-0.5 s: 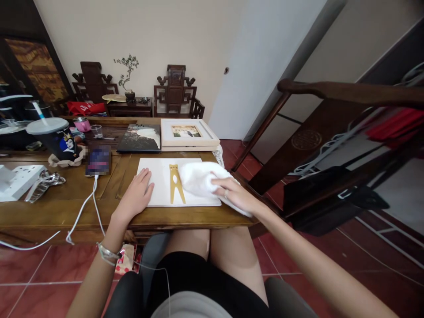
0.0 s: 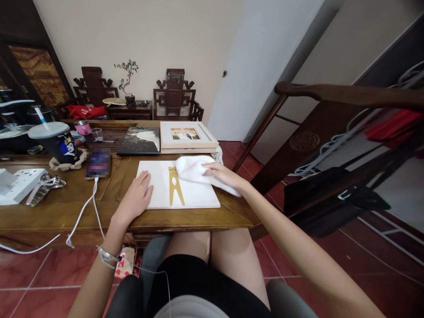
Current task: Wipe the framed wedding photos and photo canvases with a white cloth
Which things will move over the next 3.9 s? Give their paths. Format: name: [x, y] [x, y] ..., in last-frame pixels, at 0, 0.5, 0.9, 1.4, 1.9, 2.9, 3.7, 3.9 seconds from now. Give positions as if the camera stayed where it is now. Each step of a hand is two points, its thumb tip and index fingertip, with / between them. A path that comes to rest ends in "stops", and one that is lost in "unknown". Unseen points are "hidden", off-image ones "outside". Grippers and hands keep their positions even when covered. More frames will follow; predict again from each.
white cloth: [204, 181] [203, 180] [201, 182] [182, 166] [180, 179] [176, 171] [170, 181] [167, 162]
left hand: [153, 186]/[153, 175] [153, 186]/[152, 175] [153, 186]/[153, 175] [152, 186]/[152, 175] [151, 187]/[152, 176] [145, 184]/[150, 176] [146, 178]/[150, 173] [148, 183]/[152, 178]

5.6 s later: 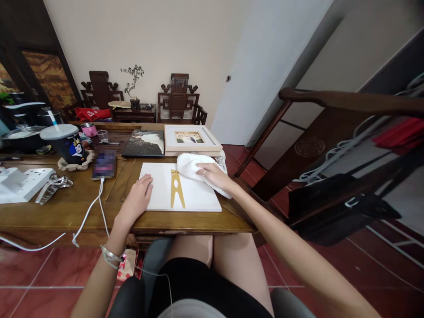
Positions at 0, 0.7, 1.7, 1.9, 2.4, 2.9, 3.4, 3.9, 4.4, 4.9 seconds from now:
white cloth: [197, 166] [198, 170] [196, 170] [186, 167] [183, 193] [177, 170] [181, 178] [169, 179] [172, 170] [184, 163]
left hand: [152, 185]/[155, 180] [152, 185]/[156, 181] [152, 185]/[155, 180] [152, 185]/[155, 180] [152, 185]/[156, 180] [153, 185]/[156, 180] [151, 185]/[156, 180] [138, 172]/[140, 163] [154, 184]/[156, 180] [154, 185]/[155, 181]
right hand: [198, 173]/[192, 176] [204, 172]/[197, 172] [193, 168]/[188, 167] [179, 173]/[175, 178] [188, 203]/[191, 212] [173, 187]/[163, 187] [176, 188]/[170, 191] [158, 203]/[150, 201] [172, 170]/[164, 172] [183, 159]/[179, 164]

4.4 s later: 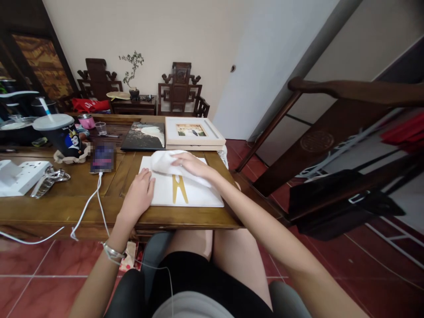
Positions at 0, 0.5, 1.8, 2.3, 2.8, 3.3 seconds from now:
white cloth: [172, 163] [185, 157] [199, 182] [241, 198] [225, 190] [213, 182]
white photo canvas of wedding couple: [180, 181] [180, 181] [165, 177] [205, 160] [173, 188] [141, 143]
left hand: [154, 178]/[156, 174] [153, 179]/[155, 175] [134, 165]/[124, 144] [156, 194]/[146, 176] [147, 210]/[152, 196] [126, 158]/[128, 151]
right hand: [172, 164]/[164, 166] [185, 153]/[179, 158] [190, 210]/[187, 207] [227, 160]/[225, 159] unknown

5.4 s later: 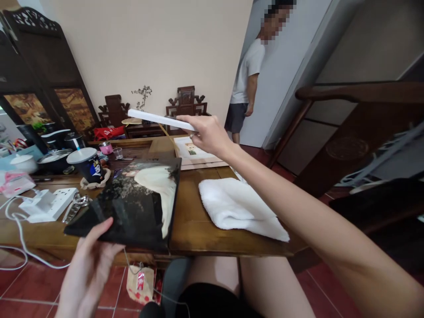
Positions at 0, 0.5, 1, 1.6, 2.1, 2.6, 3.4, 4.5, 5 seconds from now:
white cloth: [237, 206] [237, 206] [237, 206] [237, 206] [237, 206] [237, 206] [232, 201] [321, 202] [326, 189]
white photo canvas of wedding couple: [166, 121] [146, 149] [153, 155] [153, 160] [155, 159] [158, 158] stops
dark photo canvas of bride in gown: [136, 201] [160, 227] [163, 224] [162, 224] [162, 223] [163, 223] [161, 206] [178, 226] [197, 218]
left hand: [112, 224]/[108, 209] [147, 261]/[133, 246] [155, 262]/[141, 248] [154, 262]/[140, 247] [153, 262]/[140, 245] [156, 261]/[140, 244] [155, 230]/[145, 218] [146, 230]/[146, 223] [159, 212]/[162, 209]
right hand: [194, 134]/[176, 120] [171, 155]/[158, 150] [168, 161]/[158, 157] [165, 170]/[159, 164] [167, 174]/[161, 165] unknown

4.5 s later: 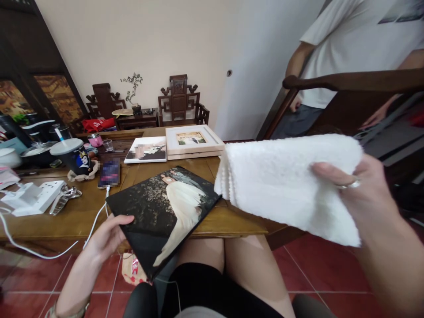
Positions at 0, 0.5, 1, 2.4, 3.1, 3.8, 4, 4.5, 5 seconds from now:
white cloth: [291, 184] [298, 172] [228, 187] [182, 158] [224, 183] [212, 163] [222, 182] [216, 171] [227, 190]
dark photo canvas of bride in gown: [164, 212] [183, 205] [185, 192] [191, 189] stops
left hand: [134, 218]/[134, 211] [147, 201]/[150, 198] [162, 193]/[157, 186] [160, 189]/[160, 183] [160, 188]/[159, 179] stops
right hand: [299, 160]/[303, 158] [289, 176]/[301, 152] [249, 212]/[214, 204] [187, 169]/[166, 169] [240, 202]/[214, 197] [220, 174]/[202, 170] [236, 201]/[211, 195] [232, 188]/[214, 186] [249, 215]/[225, 211]

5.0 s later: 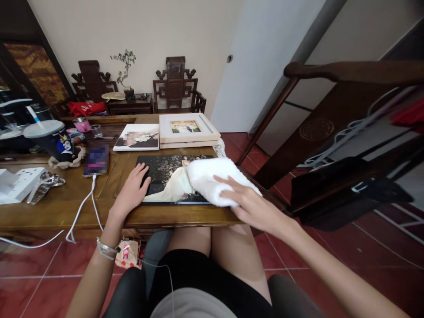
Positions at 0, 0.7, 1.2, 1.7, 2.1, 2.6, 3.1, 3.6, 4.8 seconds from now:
white cloth: [217, 180] [204, 152] [222, 195] [206, 157] [225, 199] [204, 151] [228, 200] [205, 153] [216, 179]
right hand: [237, 205]/[214, 200] [216, 167]/[201, 165] [244, 227]/[218, 223] [217, 174]/[200, 171] [248, 234]/[219, 229] [215, 165]/[204, 165] [253, 232]/[223, 226] [215, 169]/[201, 168] [231, 205]/[209, 199]

